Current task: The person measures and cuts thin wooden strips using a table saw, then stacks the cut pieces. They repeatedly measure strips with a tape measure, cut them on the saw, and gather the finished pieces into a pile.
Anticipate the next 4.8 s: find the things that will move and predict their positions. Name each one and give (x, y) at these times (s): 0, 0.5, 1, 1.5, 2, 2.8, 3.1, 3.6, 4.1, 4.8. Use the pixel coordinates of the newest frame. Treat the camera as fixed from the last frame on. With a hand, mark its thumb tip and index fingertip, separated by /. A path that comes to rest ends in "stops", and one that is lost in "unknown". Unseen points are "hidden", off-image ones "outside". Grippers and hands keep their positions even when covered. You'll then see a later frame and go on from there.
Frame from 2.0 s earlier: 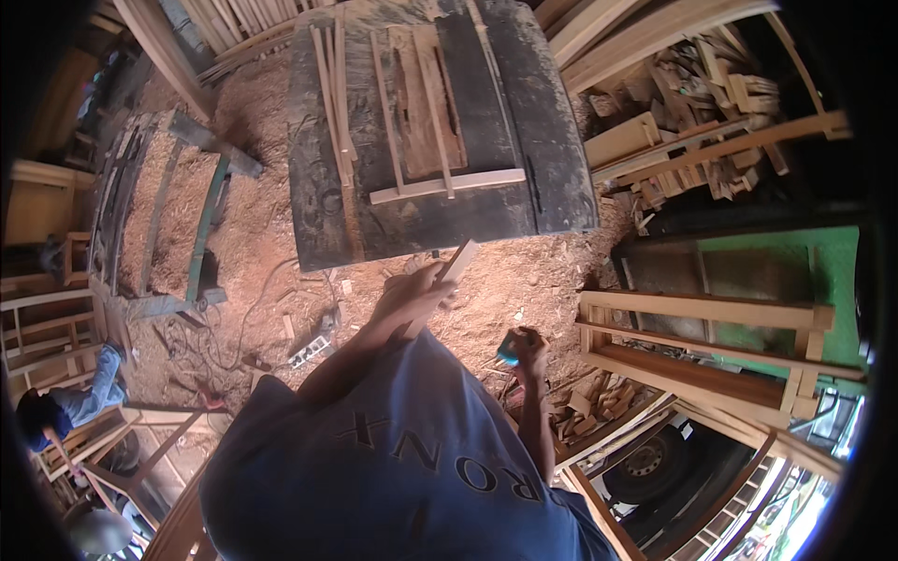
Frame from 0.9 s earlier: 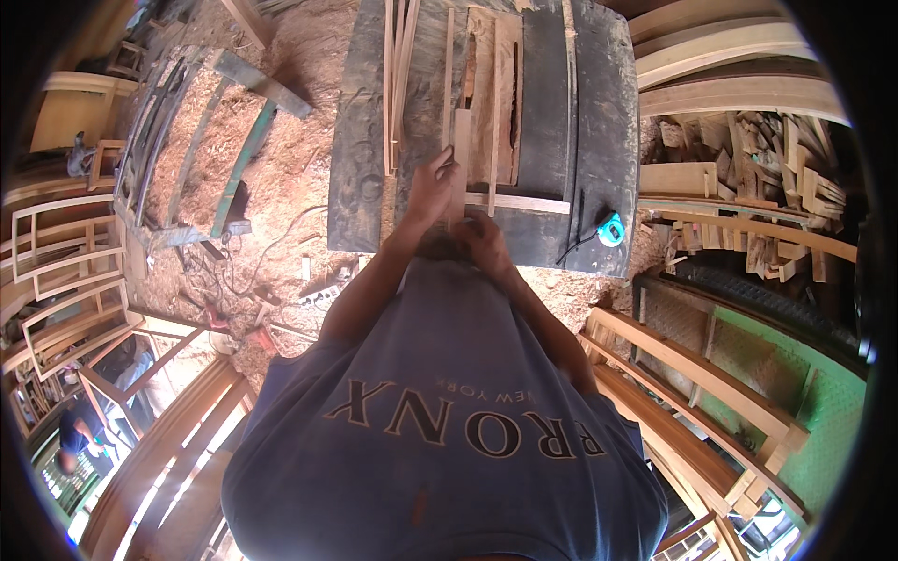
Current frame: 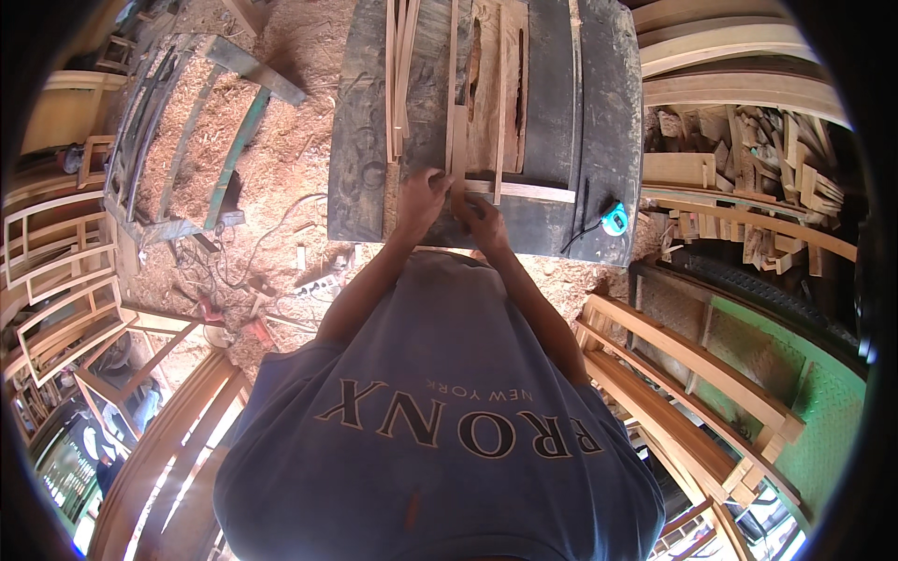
thin wooden strip: (501, 102) (500, 101) (497, 95) (491, 93) (489, 95) (490, 94) (490, 95) (490, 100) (469, 96) (468, 97)
right hand: (460, 207)/(462, 200) (500, 176)/(510, 168) (492, 177)/(501, 166) (468, 162)/(472, 151) (465, 163)/(470, 145) (466, 161)/(472, 142) (469, 159)/(474, 146) (484, 158)/(490, 146) (470, 149)/(468, 140) (470, 150)/(469, 138)

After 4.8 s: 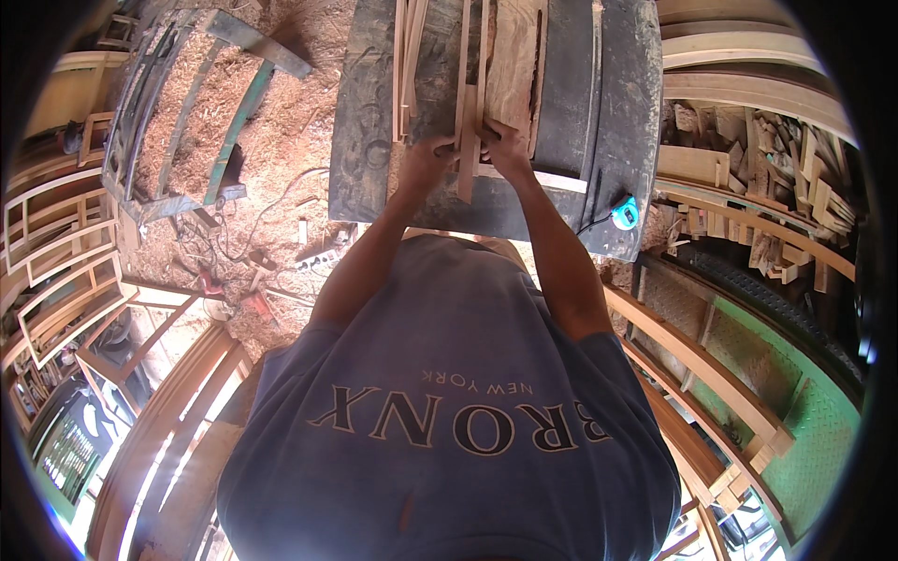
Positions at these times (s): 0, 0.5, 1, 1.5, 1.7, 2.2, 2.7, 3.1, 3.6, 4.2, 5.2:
thin wooden strip: (407, 59) (407, 59) (407, 59) (407, 59) (407, 59) (407, 59) (406, 35) (488, 63) (528, 87) (530, 74) (530, 74)
left hand: (457, 156)/(450, 139) (457, 155)/(448, 140) (458, 155)/(450, 140) (439, 143)/(434, 134) (419, 127)/(417, 121) (413, 100)/(399, 95) (413, 98)/(403, 96) (479, 139)/(481, 134) (479, 188)/(466, 184) (446, 192)/(443, 195) (441, 175)/(435, 173)
right hand: (480, 131)/(479, 119) (481, 131)/(482, 119) (480, 130)/(482, 118) (505, 181)/(509, 179) (486, 195)/(483, 203) (473, 187)/(468, 200) (474, 187)/(473, 200) (508, 163)/(504, 162) (512, 169)/(510, 173) (478, 191)/(487, 188) (474, 189)/(471, 189)

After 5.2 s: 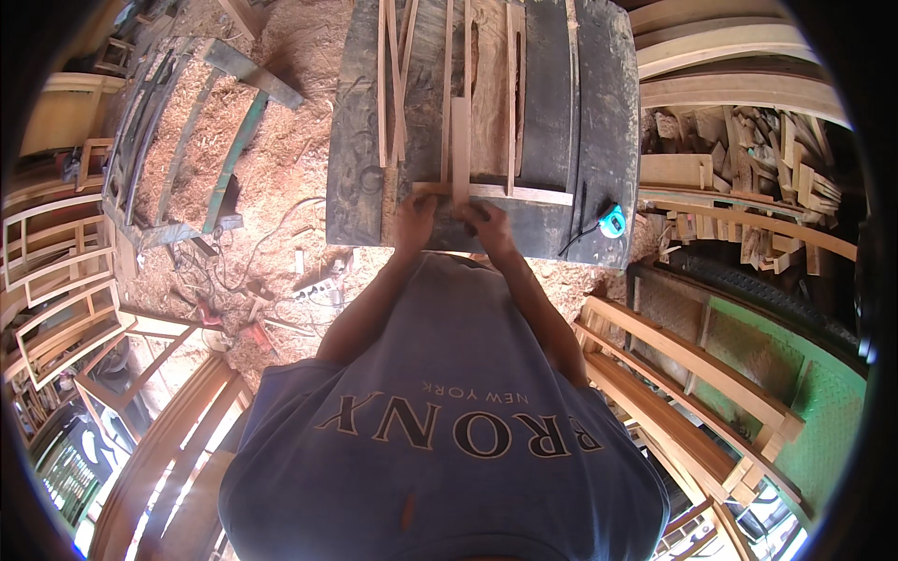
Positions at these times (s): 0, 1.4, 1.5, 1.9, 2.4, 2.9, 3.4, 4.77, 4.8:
short flat wooden block: (460, 156) (587, 144) (589, 142) (602, 144) stops
pale wooden batten: (492, 191) (493, 191) (493, 190) (486, 195) (481, 194) (495, 198) (450, 189) (463, 142) (463, 141)
left hand: (433, 197)/(426, 196) (432, 197)/(426, 178) (431, 195)/(427, 178) (423, 191)/(422, 181) (421, 202)/(415, 180) (427, 203)/(426, 190) (401, 184)/(401, 169) (457, 137)/(463, 116) (456, 136)/(462, 115)
right hand: (464, 209)/(461, 210) (587, 186)/(587, 184) (583, 179)/(594, 171) (547, 209)/(549, 193) (515, 200)/(524, 188) (450, 177)/(468, 176) (494, 204)/(501, 192) (562, 204)/(582, 185) (561, 204)/(581, 185)

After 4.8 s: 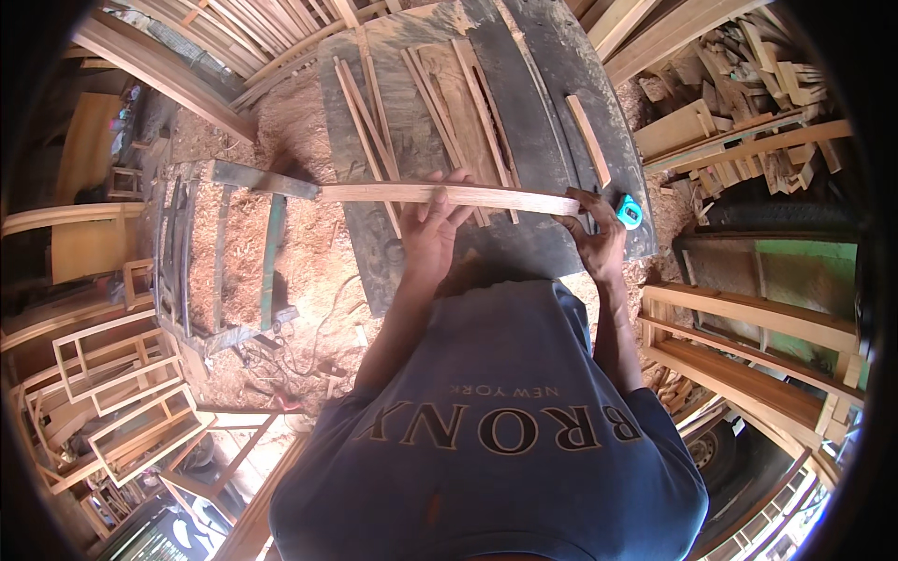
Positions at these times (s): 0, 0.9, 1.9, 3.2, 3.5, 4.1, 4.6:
pale wooden batten: (449, 194) (447, 191) (484, 193) hidden hidden hidden hidden
left hand: (440, 193)/(440, 172) (441, 190)/(432, 170) (489, 195)/(472, 176) (685, 273)/(681, 269) (698, 254)/(694, 251) (695, 410)/(691, 406) (608, 417)/(602, 423)
right hand: (560, 216)/(572, 191) (548, 219)/(560, 193) (540, 280)/(553, 260) (628, 354)/(621, 354) (639, 349)/(633, 349) (641, 368)/(635, 366) (532, 326)/(528, 322)

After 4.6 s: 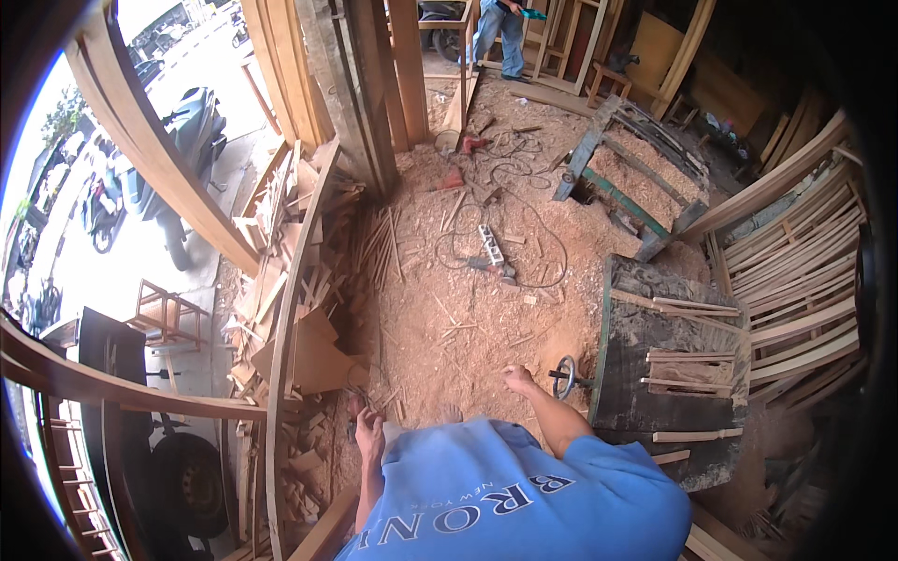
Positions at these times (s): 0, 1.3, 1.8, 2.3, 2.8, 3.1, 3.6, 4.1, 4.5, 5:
left hand: (377, 418)/(366, 408) (430, 226)/(430, 229) (459, 193)/(457, 197) (450, 180)/(451, 185) (460, 134)/(459, 138) (480, 147)/(478, 151) (551, 194)/(551, 198) (707, 244)/(705, 248) (720, 235)/(719, 237) (706, 239)/(700, 239)
right hand: (501, 379)/(501, 377) (516, 282)/(517, 286) (544, 267)/(543, 273) (515, 211)/(514, 220) (524, 156)/(527, 164) (532, 171)/(533, 180) (635, 249)/(635, 255) (704, 299)/(704, 306) (721, 295)/(720, 303) (744, 269)/(742, 275)

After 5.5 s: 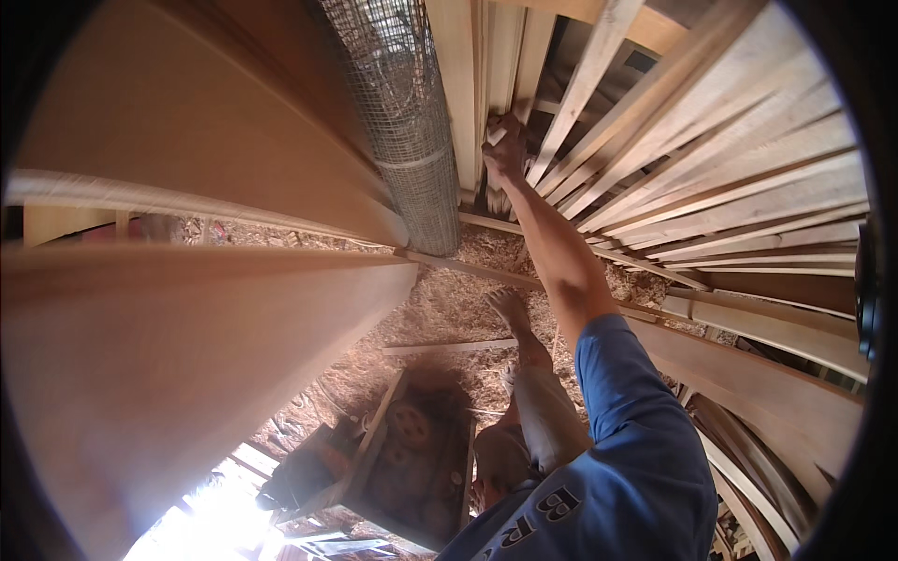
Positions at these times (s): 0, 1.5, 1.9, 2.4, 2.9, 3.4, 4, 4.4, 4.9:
bundle of wooden battens: (498, 133) (525, 327) (466, 409) (504, 434) (491, 447) (458, 516) outside outside outside
small bundle of wooden battens: hidden hidden hidden (509, 154) (527, 231) (422, 507) outside outside outside
left hand: (478, 454)/(477, 455) (515, 319)/(539, 313) (484, 424)/(482, 420) (517, 440)/(520, 443) (497, 448)/(508, 443) (466, 526)/(474, 495) outside outside outside
right hand: (484, 143)/(502, 118) (554, 433)/(555, 418) (497, 203)/(492, 189) (506, 149)/(508, 146) (556, 230)/(551, 215) (562, 521)/(570, 505) outside outside outside

